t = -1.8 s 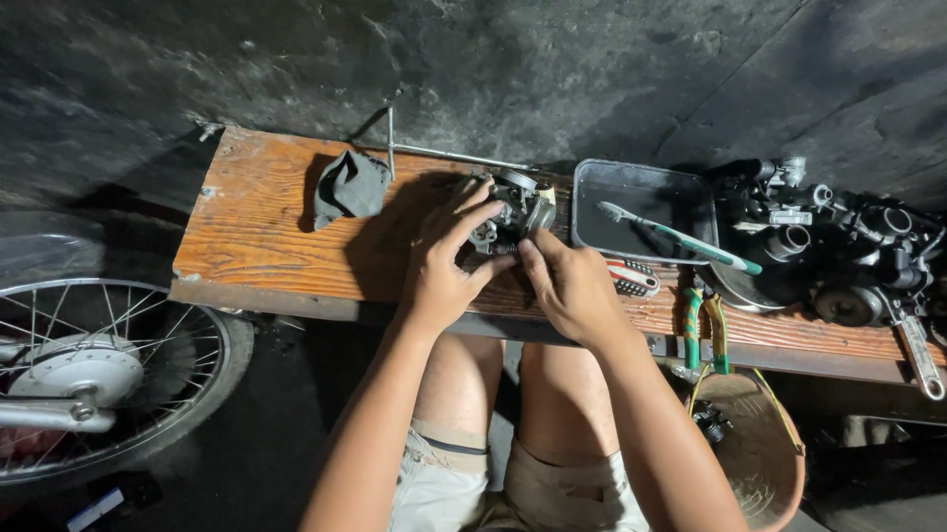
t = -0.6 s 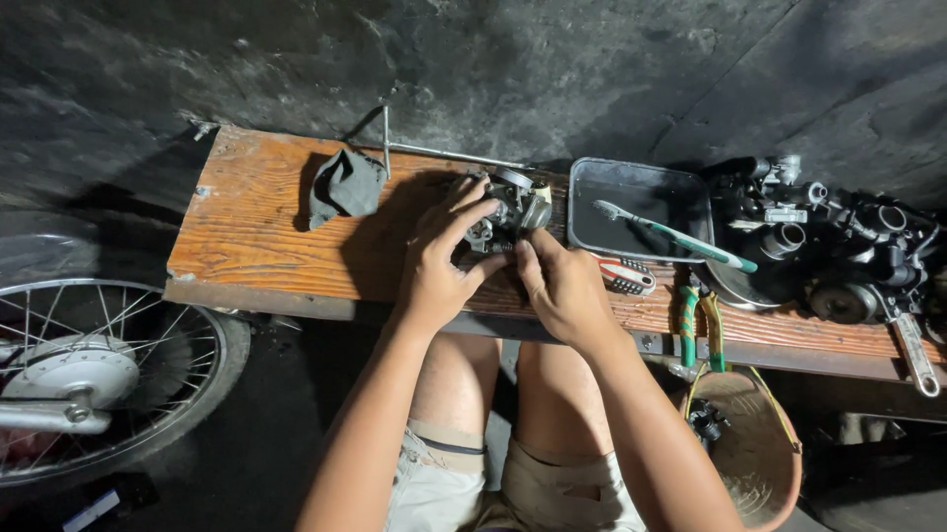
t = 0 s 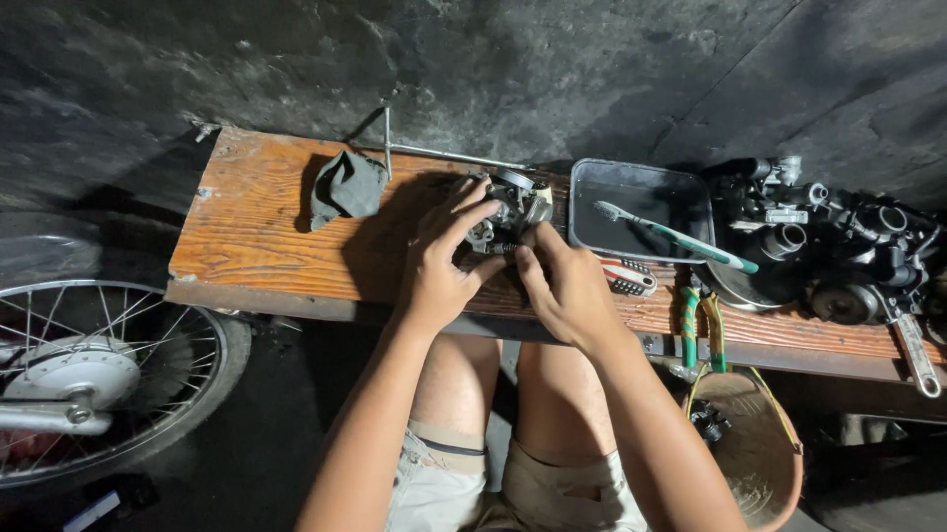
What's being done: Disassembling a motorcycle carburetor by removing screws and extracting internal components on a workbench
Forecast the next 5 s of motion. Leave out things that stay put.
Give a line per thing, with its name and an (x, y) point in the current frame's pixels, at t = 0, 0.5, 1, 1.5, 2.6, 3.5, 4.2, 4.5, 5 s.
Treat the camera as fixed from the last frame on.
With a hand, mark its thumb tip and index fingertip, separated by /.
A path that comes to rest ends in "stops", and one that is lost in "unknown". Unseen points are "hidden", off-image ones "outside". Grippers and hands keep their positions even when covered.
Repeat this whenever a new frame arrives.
screwdriver with stars-and-stripes handle: (620, 275) (620, 275) (620, 275) (620, 275) (620, 275) (598, 265) (605, 280) (638, 277) (620, 270)
left hand: (514, 258)/(506, 202) (513, 257)/(504, 204) (516, 256)/(503, 206) (516, 256)/(502, 203) (515, 256)/(502, 201) (524, 253)/(508, 203) (524, 254)/(527, 243) stops
right hand: (525, 253)/(528, 260) (523, 249)/(526, 259) (524, 252)/(525, 258) (523, 252)/(527, 253) (527, 243)/(531, 264) (612, 288)/(628, 273) (611, 306)/(627, 271) (659, 294)/(665, 264) (645, 288)/(649, 259)

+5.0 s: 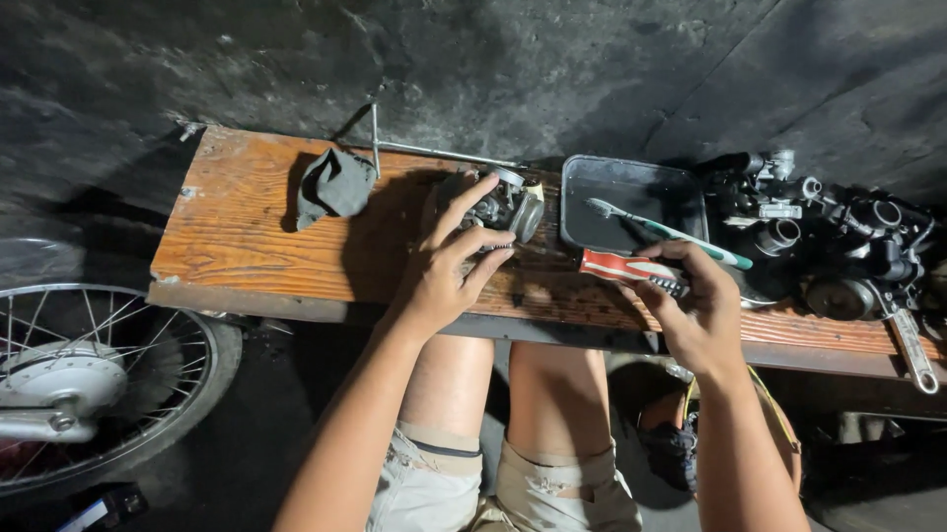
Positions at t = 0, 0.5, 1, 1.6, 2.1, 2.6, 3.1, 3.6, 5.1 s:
screwdriver with stars-and-stripes handle: (613, 267) (619, 248) stops
right hand: (638, 286)/(641, 256) (646, 260)/(664, 231) (655, 261)/(671, 221) (688, 237)/(691, 207) (700, 230)/(691, 210) (696, 235)/(683, 208) (699, 234)/(687, 212) (700, 247)/(678, 207) (680, 235)/(669, 234)

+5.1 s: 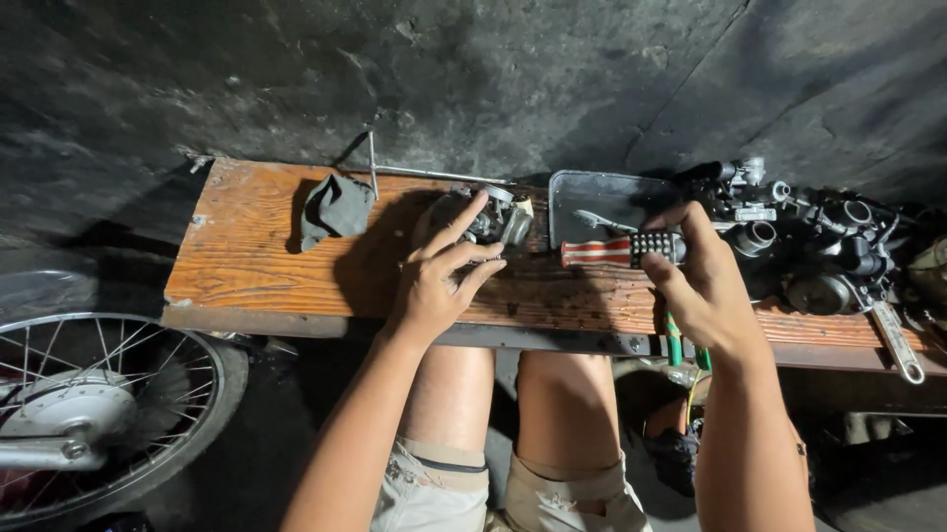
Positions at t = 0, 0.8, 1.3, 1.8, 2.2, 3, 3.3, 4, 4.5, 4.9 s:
left hand: (503, 256)/(504, 250) (502, 257)/(501, 252) (502, 256)/(503, 249) (504, 256)/(505, 249) (504, 256)/(502, 250) (504, 256)/(503, 249) (506, 257)/(503, 248) (511, 261)/(491, 219) stops
right hand: (655, 238)/(646, 239) (650, 242)/(643, 237) (665, 229)/(654, 254) (654, 259)/(654, 222) (649, 244)/(644, 248) (648, 245)/(643, 230) (648, 255)/(645, 239) (646, 237)/(644, 253) (645, 251)/(645, 223) (640, 258)/(641, 222)

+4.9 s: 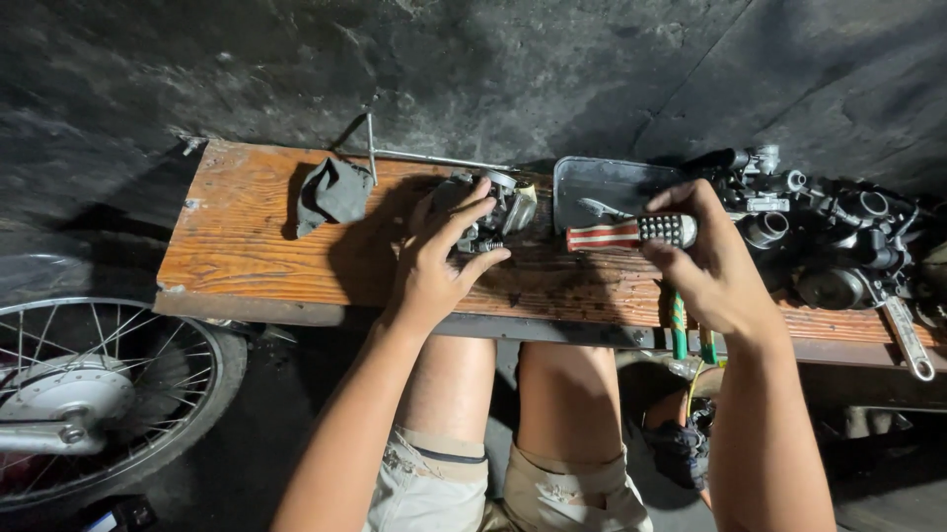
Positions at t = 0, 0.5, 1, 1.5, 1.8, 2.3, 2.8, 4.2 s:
left hand: (511, 251)/(496, 201) (511, 249)/(494, 200) (513, 250)/(497, 201) (512, 250)/(500, 210) (510, 249)/(502, 241) (509, 250)/(494, 247) stops
right hand: (649, 249)/(651, 211) (641, 255)/(651, 216) (646, 240)/(650, 214) (646, 225)/(640, 227) (638, 246)/(648, 215) (634, 224)/(640, 223) (635, 227)/(639, 220) (648, 228)/(645, 236)

